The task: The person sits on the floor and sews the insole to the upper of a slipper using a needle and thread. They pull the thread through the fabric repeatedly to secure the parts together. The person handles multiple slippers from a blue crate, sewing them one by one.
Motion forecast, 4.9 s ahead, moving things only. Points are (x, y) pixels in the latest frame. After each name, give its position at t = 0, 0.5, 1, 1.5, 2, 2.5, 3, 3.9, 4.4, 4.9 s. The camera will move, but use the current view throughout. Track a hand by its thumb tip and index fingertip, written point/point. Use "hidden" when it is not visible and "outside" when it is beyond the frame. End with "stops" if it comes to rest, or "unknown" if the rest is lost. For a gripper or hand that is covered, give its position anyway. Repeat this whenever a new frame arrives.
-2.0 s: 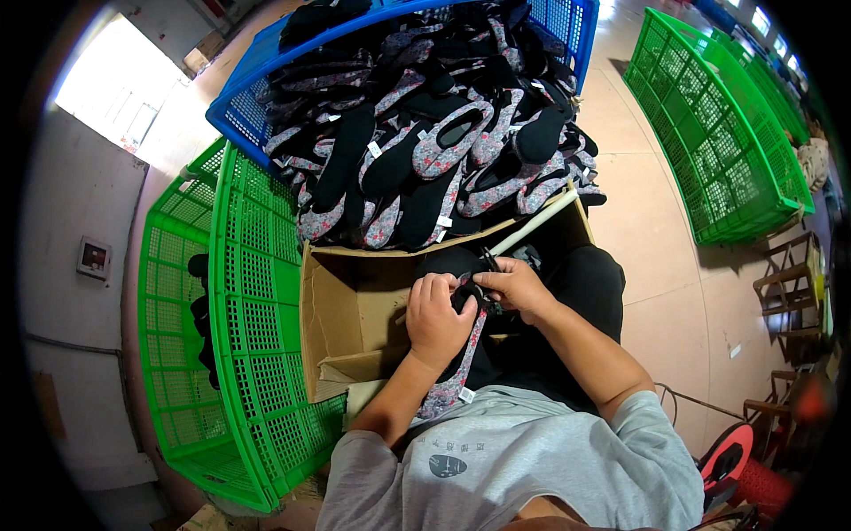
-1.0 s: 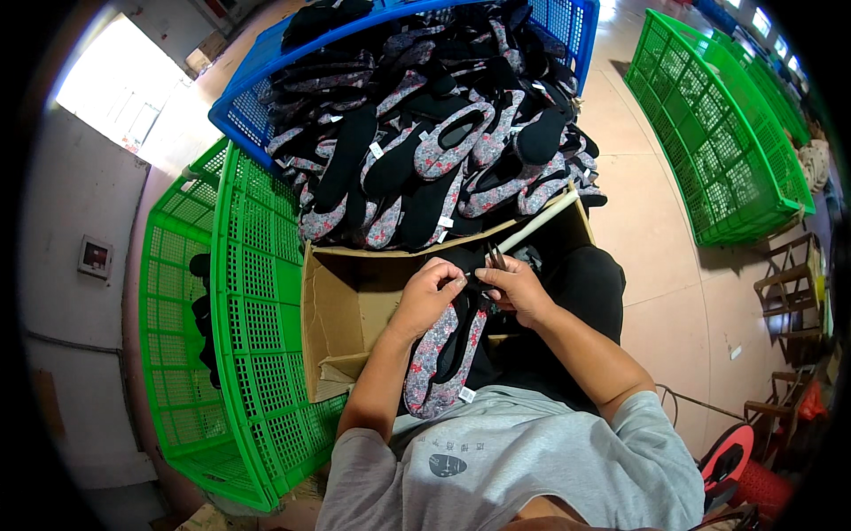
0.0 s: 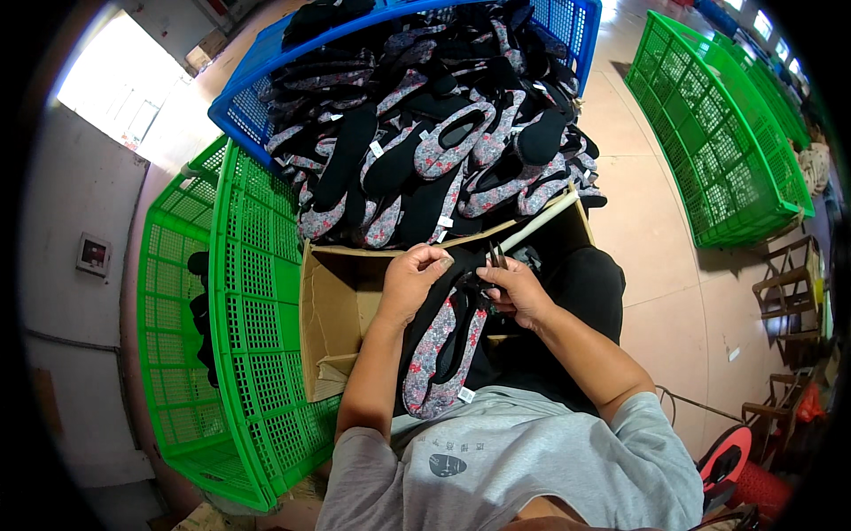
small black scissors: (496, 268) (496, 268) (496, 265) (501, 264) (504, 263) (495, 299) stops
sewing needle with thread: (443, 260) (445, 256) (476, 254) (476, 271) (481, 272) (487, 274) (471, 280) stops
left hand: (447, 262)/(448, 260) (453, 258)/(455, 257) (481, 255)/(482, 253) (471, 273)/(473, 273) (480, 279)/(468, 276) (464, 266)/(451, 273) (468, 259)/(465, 268) (473, 259)/(471, 267) stops
right hand: (482, 269)/(492, 275) (482, 269)/(492, 275) (479, 271)/(487, 274) (483, 267)/(489, 271) (491, 263)/(491, 266) (498, 276)/(497, 283) (479, 281)/(479, 290) (474, 277)/(480, 288) stops

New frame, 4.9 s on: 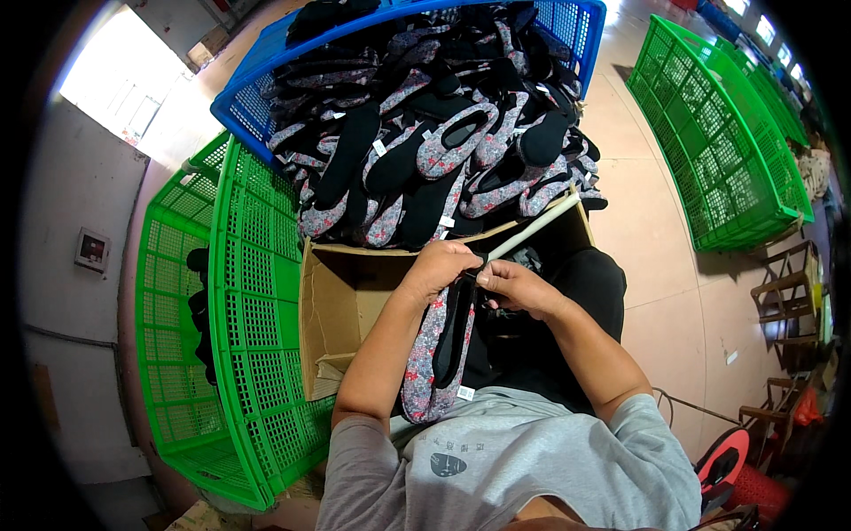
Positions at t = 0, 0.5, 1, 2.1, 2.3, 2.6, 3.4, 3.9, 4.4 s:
grey floral slipper with black sole: (439, 342) (439, 342) (436, 345) (443, 349) (444, 348) (445, 348) (452, 351) (457, 343) (458, 342)
small black scissors: (491, 300) (493, 300) (494, 306) hidden hidden hidden (481, 281) (484, 275) (489, 272)
left hand: (479, 260)/(477, 268) (479, 250)/(477, 263) (440, 274)/(448, 251) (448, 291)/(442, 281) (448, 290)/(443, 281) (447, 291)/(442, 282) (455, 306)/(445, 275) (460, 292)/(453, 263) (458, 291)/(450, 264)
right hand: (478, 276)/(485, 287) (484, 275)/(492, 287) (484, 286)/(487, 293) (472, 294)/(478, 290) (473, 289)/(478, 287) (485, 268)/(484, 270) (462, 306)/(477, 267) (475, 291)/(481, 261) (476, 281)/(478, 275)

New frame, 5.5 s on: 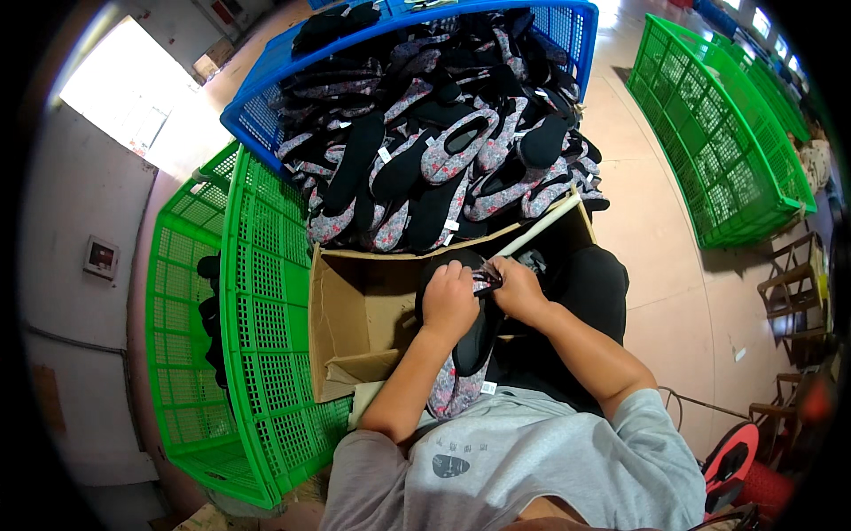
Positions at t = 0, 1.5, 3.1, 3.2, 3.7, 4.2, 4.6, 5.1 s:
grey floral slipper with black sole: (467, 344) (488, 337) (467, 347) stops
small black scissors: (493, 272) (488, 271) (474, 289) stops
left hand: (467, 291)/(470, 277) (496, 325)/(502, 298) (455, 299)/(454, 299) stops
right hand: (493, 284)/(489, 271) (474, 284)/(473, 285) (476, 301)/(475, 280) stops

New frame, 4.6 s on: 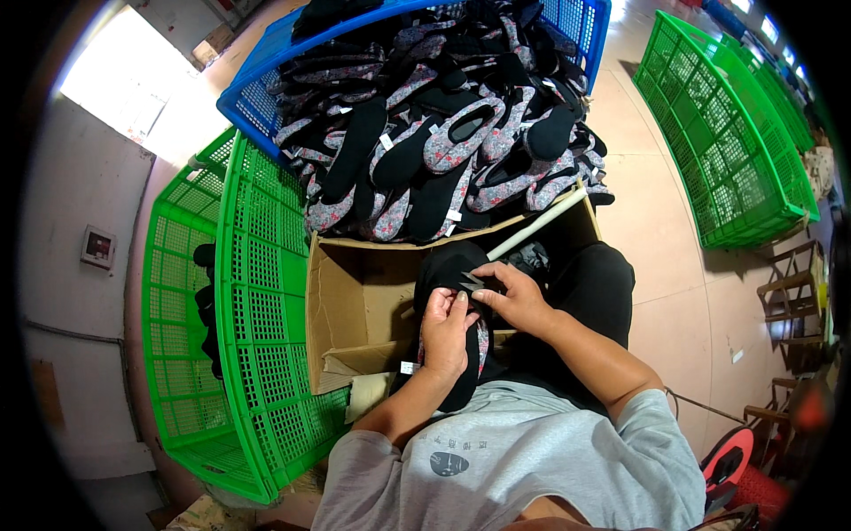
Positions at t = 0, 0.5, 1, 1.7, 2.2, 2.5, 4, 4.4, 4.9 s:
small black scissors: (479, 283) (481, 282) (479, 286) (479, 289) (478, 288) (481, 282) (487, 277) (496, 270) (498, 267)
left hand: (463, 294)/(462, 292) (462, 293)/(461, 292) (460, 294)/(458, 293) (463, 295)/(462, 294) (465, 295)/(463, 294) (464, 295)/(463, 293) (467, 295)/(466, 294) (484, 300)/(483, 301) (490, 309)/(487, 302)
right hand: (478, 295)/(477, 272) (477, 295)/(473, 276) (483, 295)/(477, 278) (480, 297)/(475, 283) (479, 295)/(477, 282) (479, 292)/(475, 279) (481, 284)/(476, 273) (482, 278)/(488, 259) (485, 277)/(486, 257)

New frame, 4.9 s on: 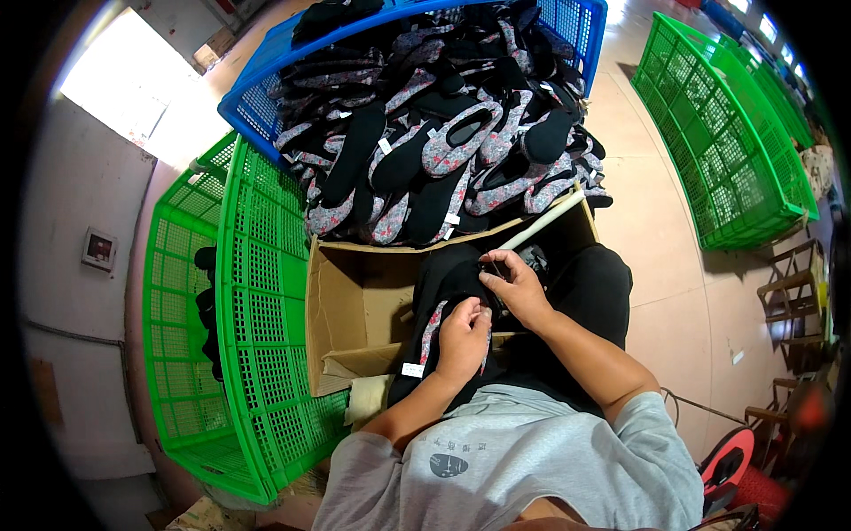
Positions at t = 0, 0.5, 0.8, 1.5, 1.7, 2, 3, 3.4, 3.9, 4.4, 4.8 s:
small black scissors: (496, 269) (493, 270) (493, 271) (491, 270) (491, 270) (490, 270) (480, 282) (475, 287) (475, 288) (482, 281) (477, 286)
left hand: (489, 311)/(486, 304) (462, 294)/(461, 282) (449, 287)/(447, 285) (460, 297)/(460, 279) (464, 297)/(467, 284) (456, 293)/(455, 290) (455, 294)/(453, 291) stops
right hand: (484, 279)/(485, 260) (481, 281)/(481, 263) (481, 281)/(481, 263) (482, 281)/(481, 261) (483, 277)/(481, 259) (489, 275)/(486, 258) (479, 297)/(476, 271) (478, 299)/(473, 275) stops

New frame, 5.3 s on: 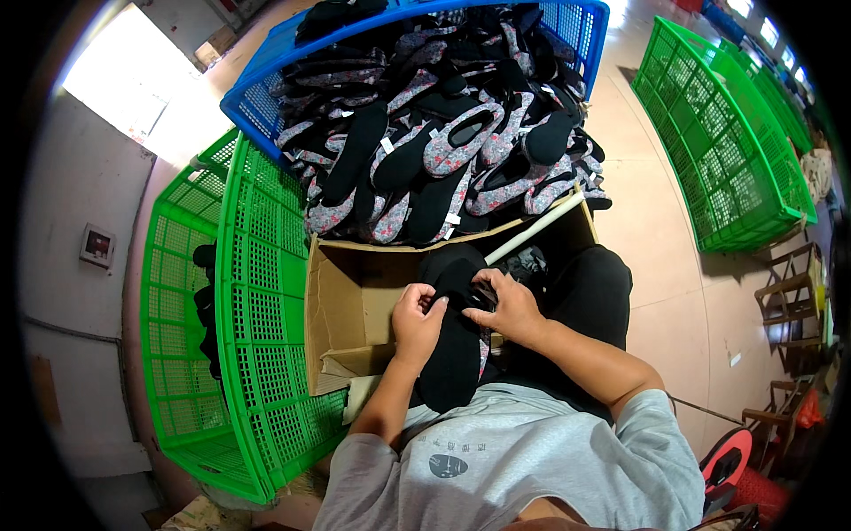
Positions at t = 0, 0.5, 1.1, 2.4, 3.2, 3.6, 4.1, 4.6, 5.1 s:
grey floral slipper with black sole: (453, 344) (452, 348) (412, 304) (423, 281) (403, 279) (393, 274) (398, 270) (418, 273) (421, 273)
small black scissors: (483, 295) (488, 303) (488, 287) (503, 279) (508, 270) (503, 274) (479, 295) stops
left hand: (442, 301)/(433, 296) (420, 317)/(415, 307) (376, 286)/(379, 277) (445, 295)/(433, 304) (384, 274)/(401, 264) (365, 274)/(382, 261) (366, 269)/(377, 247) (390, 269)/(400, 248) (392, 269)/(402, 248)
right hand: (471, 312)/(480, 279) (483, 313)/(477, 290) (479, 302)/(474, 281) (482, 290)/(482, 272) (493, 269)/(485, 271) (489, 273)/(479, 274) (479, 294)/(475, 282) (475, 303)/(469, 291) (476, 303)/(472, 292)

